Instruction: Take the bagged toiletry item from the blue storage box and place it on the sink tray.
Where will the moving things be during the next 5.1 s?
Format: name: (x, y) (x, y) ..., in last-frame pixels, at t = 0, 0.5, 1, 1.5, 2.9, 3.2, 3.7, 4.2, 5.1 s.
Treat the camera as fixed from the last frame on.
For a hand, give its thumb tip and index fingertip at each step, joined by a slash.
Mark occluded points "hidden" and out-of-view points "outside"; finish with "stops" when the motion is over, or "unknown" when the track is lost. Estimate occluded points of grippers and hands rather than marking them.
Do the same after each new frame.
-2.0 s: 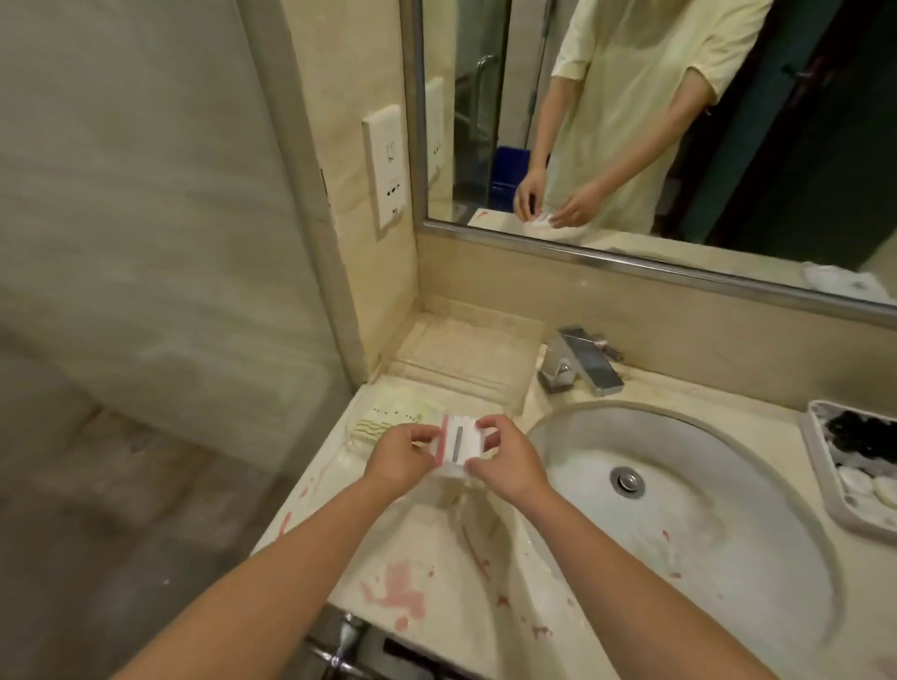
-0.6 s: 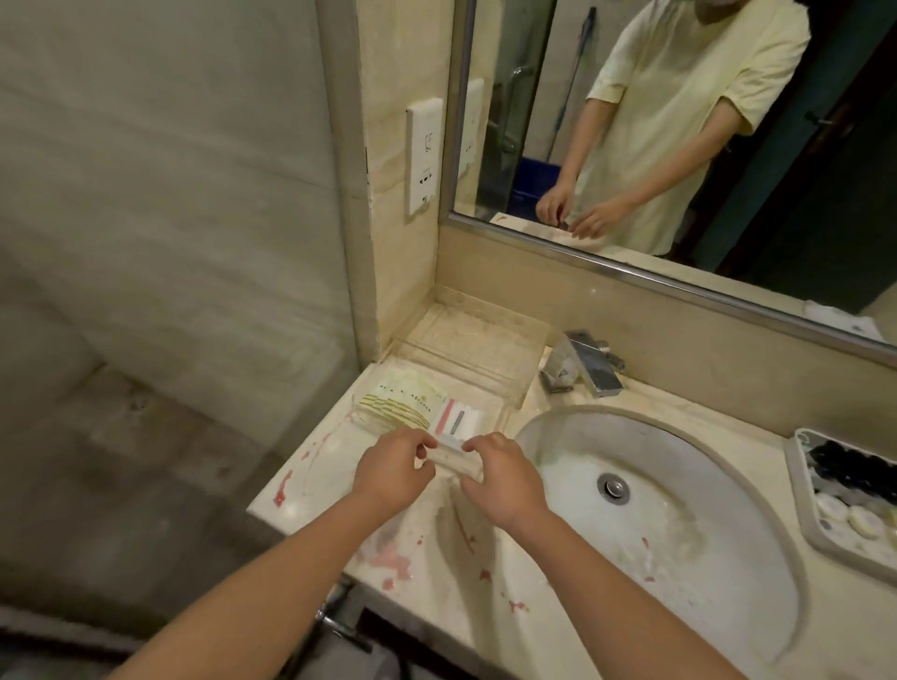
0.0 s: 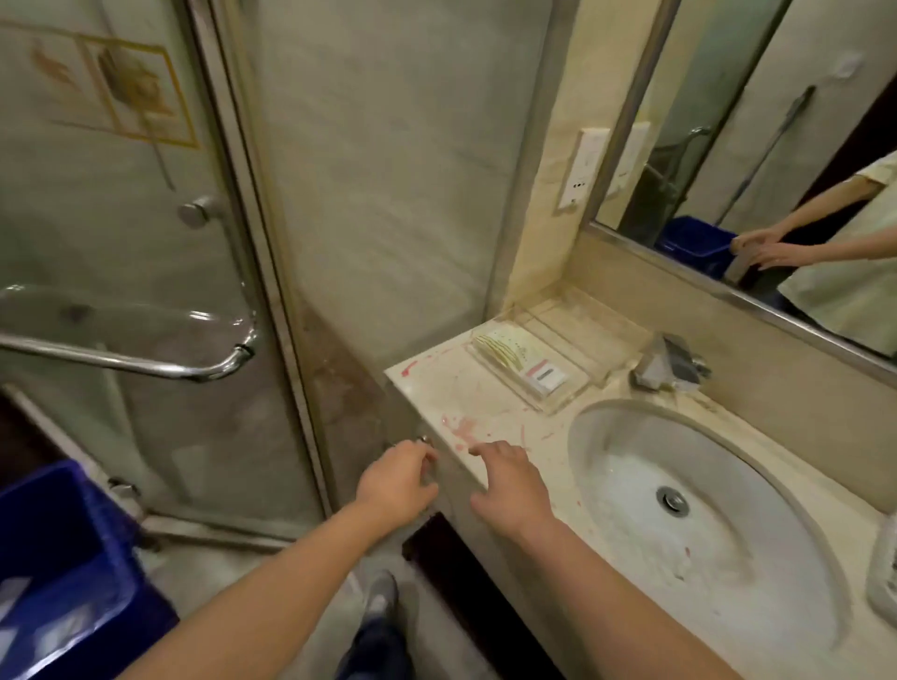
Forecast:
clear vanity kit bag with diagonal red stick: hidden (60, 638) (60, 638) (60, 638) (58, 637) (65, 642) (69, 646) (35, 630) outside
left hand: (437, 480)/(440, 453) (253, 547)/(246, 509) outside outside outside outside outside outside outside
right hand: (478, 486)/(471, 446) (308, 536)/(289, 492) (30, 605)/(20, 559) outside (56, 641)/(69, 608) (63, 644)/(73, 603) (63, 654)/(80, 617) (51, 612)/(38, 617) outside

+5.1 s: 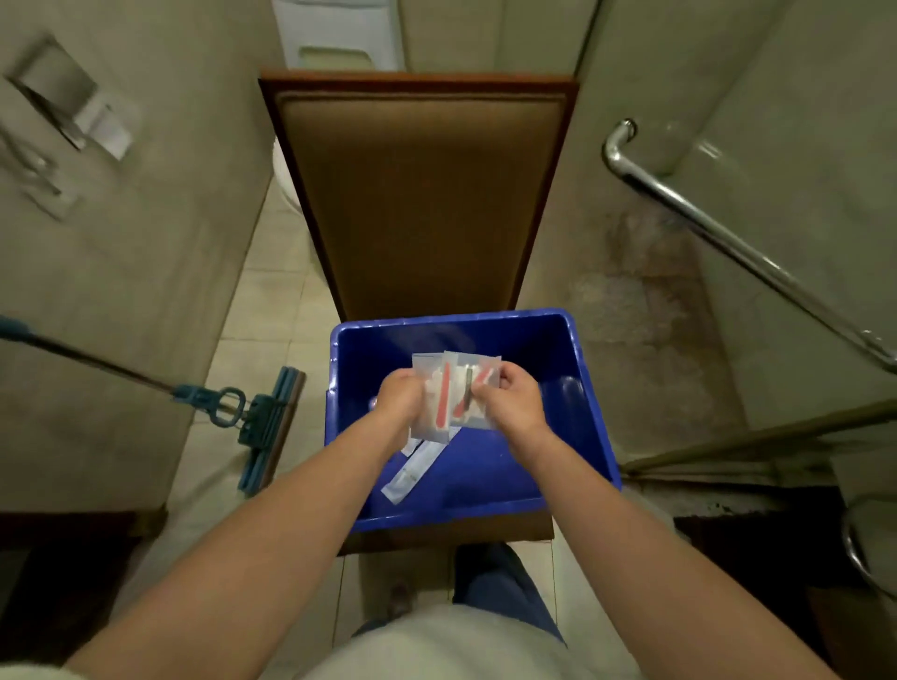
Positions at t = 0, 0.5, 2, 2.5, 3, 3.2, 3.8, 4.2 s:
clear vanity kit bag with diagonal red stick: (471, 390) (471, 365) outside outside outside outside outside outside
clear vanity kit bag with cotton swabs: (432, 394) (441, 369) outside outside outside outside outside outside
left hand: (421, 383)/(438, 378) (456, 337)/(473, 351) outside outside outside outside outside outside
right hand: (475, 390)/(474, 372) (483, 363)/(492, 338) outside outside outside outside outside outside

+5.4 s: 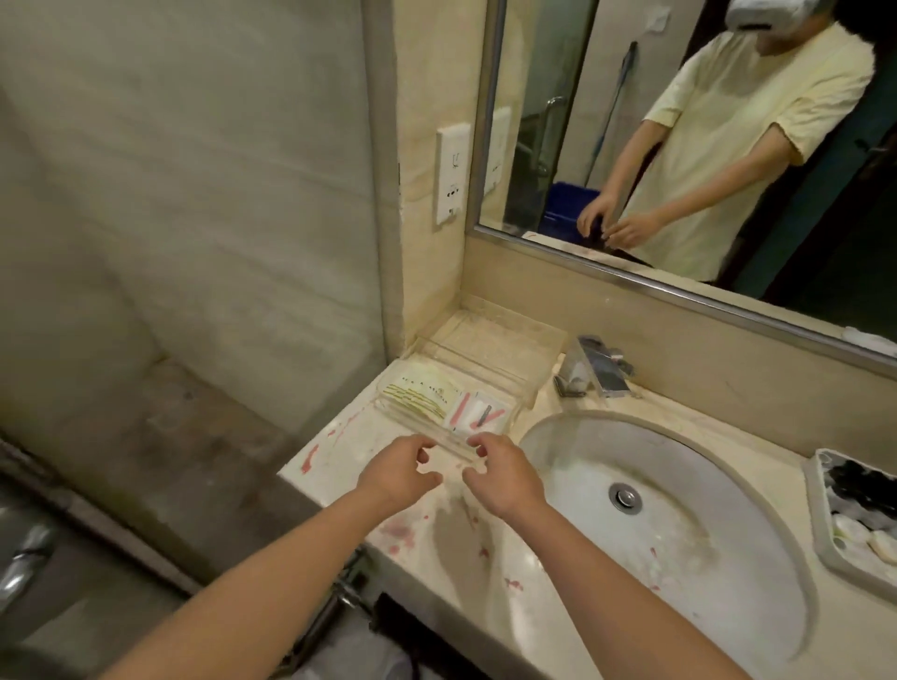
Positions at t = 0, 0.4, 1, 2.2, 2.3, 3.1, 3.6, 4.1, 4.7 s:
left hand: (442, 471)/(432, 438) (362, 615)/(353, 571) outside unknown
right hand: (465, 467)/(467, 438) (395, 591)/(386, 539) outside outside outside outside outside outside outside

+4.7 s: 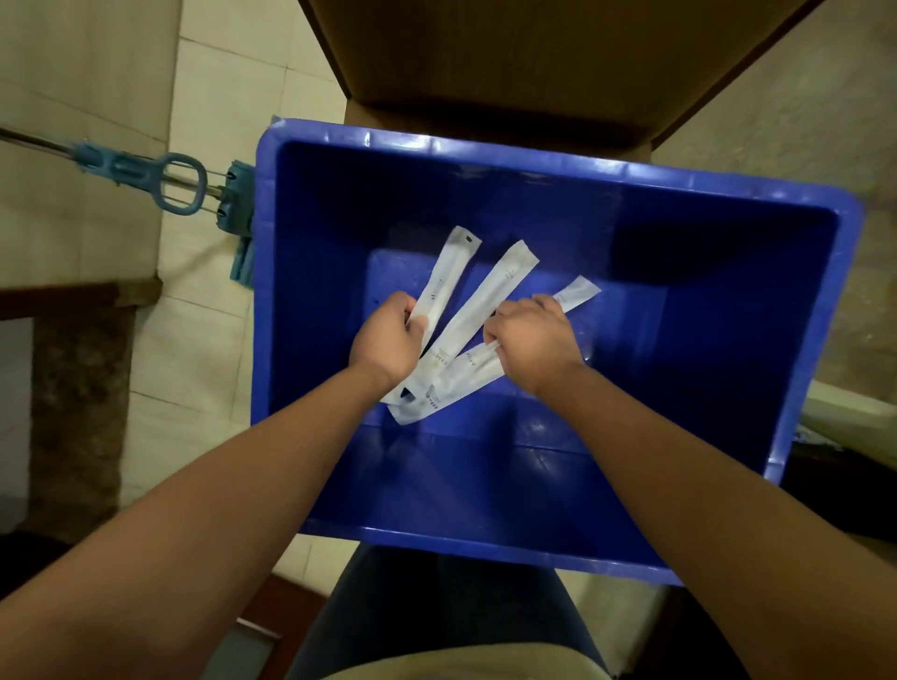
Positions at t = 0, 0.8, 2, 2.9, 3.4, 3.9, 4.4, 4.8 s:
long white toiletry packet: (433, 299) (349, 414) hidden hidden outside outside outside outside
long white toiletry packet: (512, 339) (513, 497) hidden hidden hidden hidden outside outside
left hand: (418, 314)/(416, 320) (369, 389)/(370, 429) unknown
right hand: (511, 340)/(488, 339) (518, 455)/(515, 506) unknown

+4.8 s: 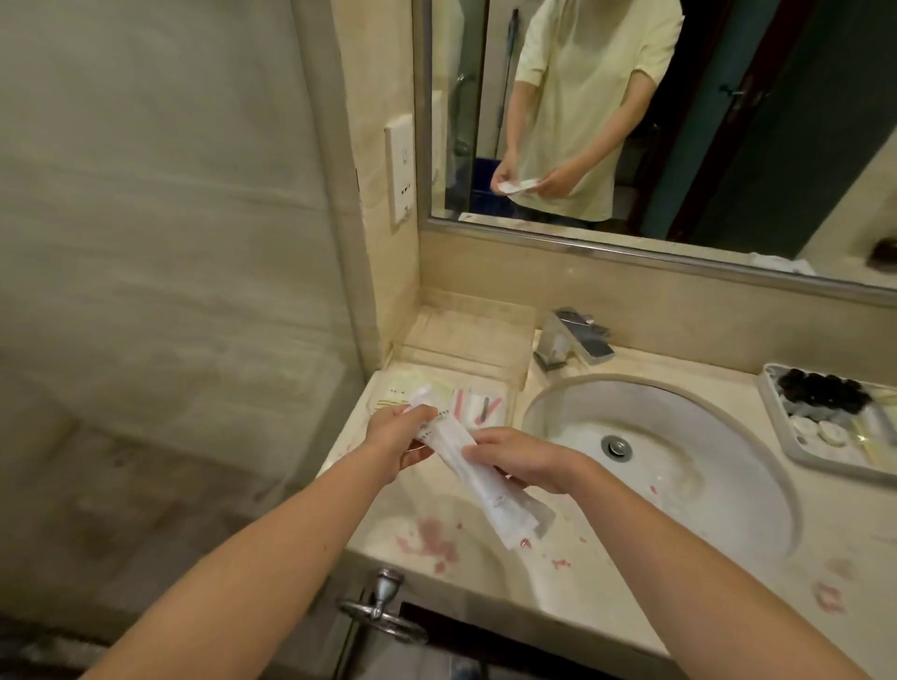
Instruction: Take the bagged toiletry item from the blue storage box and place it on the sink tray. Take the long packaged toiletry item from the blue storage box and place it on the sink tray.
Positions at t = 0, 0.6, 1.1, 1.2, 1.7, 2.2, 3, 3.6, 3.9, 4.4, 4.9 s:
long white toiletry packet: (476, 474) (442, 370) (435, 367) (436, 369) (446, 368) (452, 368) stops
long white toiletry packet: (482, 468) (447, 365) (439, 366) (440, 368) (449, 366) (455, 365) stops
left hand: (438, 411)/(431, 415) (423, 366)/(404, 363) (407, 365)/(392, 354) (409, 368)/(399, 350) (417, 369)/(433, 354) (418, 376)/(432, 357) (427, 416)/(430, 390) (420, 483)/(415, 442) (393, 511)/(382, 464) outside/(334, 649) outside
right hand: (461, 454)/(452, 454) (475, 383)/(455, 351) (477, 377)/(447, 356) (474, 377)/(449, 356) (485, 380)/(467, 374) (480, 384)/(474, 387) (477, 422)/(471, 401) (464, 497)/(455, 449) (442, 519)/(423, 468) (424, 675)/(377, 617) outside

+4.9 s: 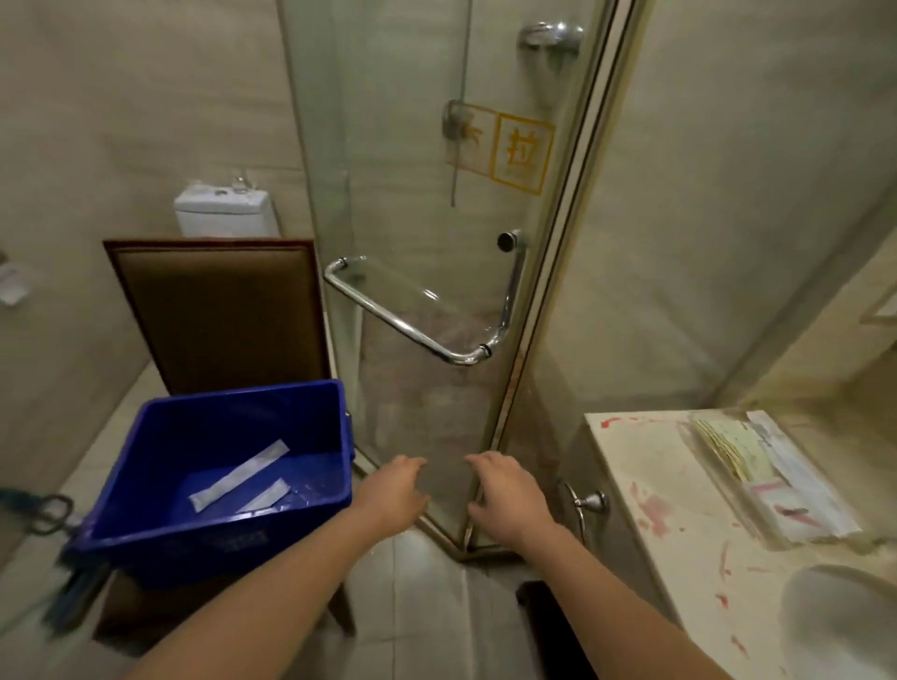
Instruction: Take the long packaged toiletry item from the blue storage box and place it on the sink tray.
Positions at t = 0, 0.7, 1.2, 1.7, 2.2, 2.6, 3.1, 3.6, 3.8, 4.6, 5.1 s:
pair of long white toiletry packets: (258, 498) (258, 498) (258, 498) (258, 498) (258, 498) (244, 505) (243, 502) (237, 477) (239, 481) (221, 465) (231, 413)
left hand: (428, 492)/(429, 456) (235, 478)/(238, 444) (161, 487)/(172, 459) (180, 480)/(181, 464) (215, 507)/(213, 498) (230, 516)/(222, 508) (228, 508)/(223, 509) (220, 488)/(219, 485) (218, 493)/(221, 488) (201, 462)/(208, 464) (210, 406)/(224, 406)
right hand: (469, 499)/(465, 453) (277, 465)/(273, 426) (211, 473)/(218, 441) (231, 463)/(236, 442) (259, 488)/(256, 476) (265, 495)/(258, 486) (267, 484)/(261, 492) (263, 464)/(258, 469) (268, 467)/(260, 468) (239, 469)/(240, 470) (245, 418)/(249, 401)

